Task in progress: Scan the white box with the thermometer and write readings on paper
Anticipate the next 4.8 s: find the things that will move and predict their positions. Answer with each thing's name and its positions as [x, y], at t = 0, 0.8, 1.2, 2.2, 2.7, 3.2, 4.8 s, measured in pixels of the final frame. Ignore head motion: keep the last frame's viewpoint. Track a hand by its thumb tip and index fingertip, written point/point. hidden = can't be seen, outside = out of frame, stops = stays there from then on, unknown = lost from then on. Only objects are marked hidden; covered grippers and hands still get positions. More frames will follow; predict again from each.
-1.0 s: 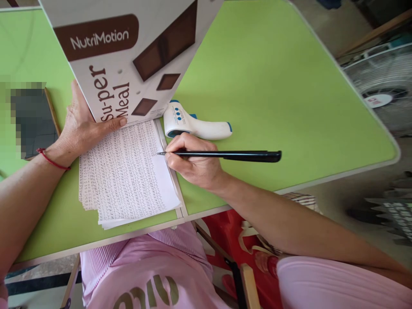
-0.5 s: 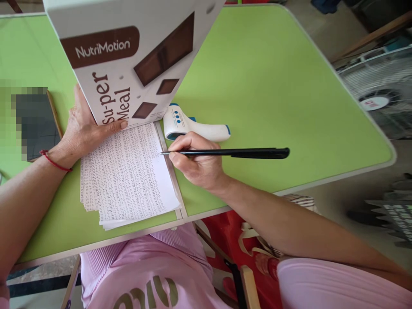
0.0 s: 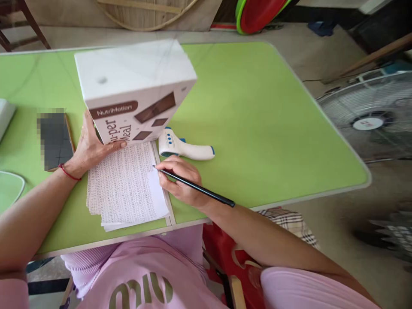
white NutriMotion Super Meal box: [134, 103] [119, 113] [118, 117] [125, 123] [124, 122] [125, 122] hidden
black pen: [193, 185] [134, 190] [129, 188] [120, 197] stops
white and blue infrared thermometer: [182, 149] [182, 149] [182, 149] hidden [148, 173] [150, 172] [191, 153]
left hand: [124, 148]/[105, 115] [115, 147]/[98, 132] [112, 145]/[103, 133] [115, 150]/[111, 137] stops
right hand: [159, 172]/[153, 172] [151, 186]/[152, 187] [146, 184]/[144, 180] unknown

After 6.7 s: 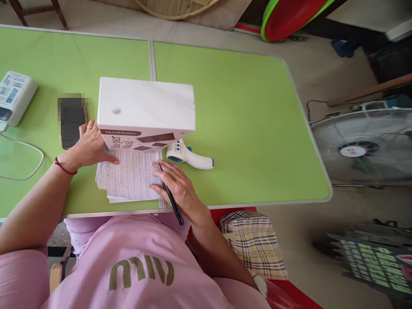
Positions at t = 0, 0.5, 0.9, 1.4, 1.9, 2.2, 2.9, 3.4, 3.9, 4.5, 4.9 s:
white NutriMotion Super Meal box: [145, 115] [143, 107] [140, 99] [142, 97] [145, 97] [146, 96] stops
black pen: [170, 193] [169, 178] [171, 169] [185, 154] [182, 153] stops
stack of handwritten paper sheets: [130, 175] [131, 168] [131, 162] stops
left hand: [119, 166]/[119, 133] [118, 157]/[115, 129] [119, 150]/[112, 121] [118, 145]/[112, 122] [123, 142]/[117, 128] [125, 147]/[117, 126] stops
right hand: [151, 183]/[147, 177] [152, 171]/[148, 166] [153, 163]/[149, 156] [158, 150]/[161, 150] [159, 149]/[162, 154] [158, 150]/[161, 154] [162, 148]/[165, 153] [160, 150]/[163, 154] [159, 149]/[163, 155] [162, 148]/[166, 153] [162, 149]/[164, 153]

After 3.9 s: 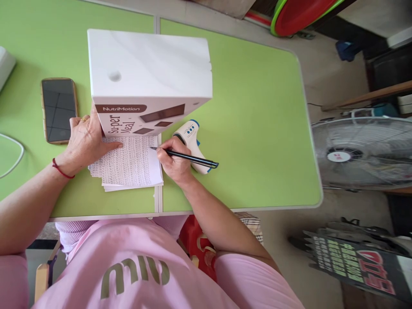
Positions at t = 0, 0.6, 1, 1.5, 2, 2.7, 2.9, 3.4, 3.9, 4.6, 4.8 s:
white NutriMotion Super Meal box: [147, 83] [146, 83] [147, 83] [147, 83] [147, 82] [146, 82] [146, 83] [145, 82] [145, 82] [137, 87] [135, 87]
black pen: [184, 156] [189, 156] [186, 156] [188, 156] [189, 155] [189, 156] [187, 156] [193, 159] [147, 174] [127, 157] [127, 157]
white and blue infrared thermometer: [192, 143] [192, 143] [192, 143] [192, 143] [192, 143] [192, 143] [192, 143] [192, 143] [192, 143] [186, 137] [184, 138]
left hand: [118, 144]/[113, 117] [118, 144]/[114, 117] [118, 144]/[114, 119] [118, 145]/[113, 121] [117, 145]/[112, 121] [117, 144]/[112, 119] [117, 144]/[114, 119] [121, 140]/[111, 119] [123, 132]/[113, 104] [123, 129]/[113, 108] [123, 127]/[115, 113]
right hand: [156, 147]/[161, 153] [160, 146]/[164, 152] [160, 147]/[162, 152] [160, 147]/[164, 152] [163, 147]/[165, 151] [163, 147]/[164, 152] [161, 147]/[163, 152] [162, 146]/[165, 150] [158, 155]/[148, 157] [172, 147]/[176, 138] [177, 148]/[184, 142]

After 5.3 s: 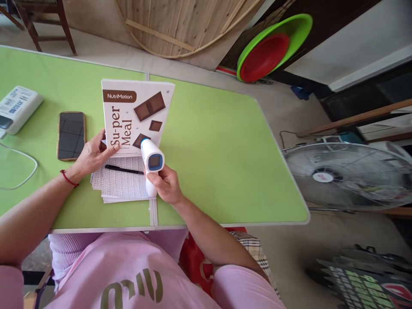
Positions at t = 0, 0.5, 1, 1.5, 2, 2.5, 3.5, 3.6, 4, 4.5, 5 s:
white NutriMotion Super Meal box: [136, 118] [137, 118] [137, 117] [137, 118] [136, 118] [138, 119] [141, 119] [142, 119] [142, 116] stops
black pen: [127, 171] [127, 171] [127, 171] [127, 171] [127, 171] [127, 171] [129, 170] [130, 174] [185, 170] [176, 171] [175, 172]
white and blue infrared thermometer: [151, 165] [150, 165] [150, 165] [151, 163] [151, 164] [165, 158] [183, 155] stops
left hand: [125, 146]/[118, 138] [124, 147]/[117, 140] [123, 147]/[116, 140] [124, 147]/[116, 141] [124, 148]/[118, 138] [126, 151]/[118, 136] [118, 153]/[113, 130] [117, 157]/[112, 130] [121, 168]/[113, 131] stops
right hand: [145, 175]/[146, 176] [144, 175]/[143, 177] [145, 175]/[143, 177] [145, 174]/[143, 176] [146, 174]/[144, 177] [155, 171]/[157, 164] [141, 175]/[139, 174] [143, 174]/[144, 176] [157, 165]/[162, 166] [153, 167]/[155, 171] [153, 168]/[155, 172]

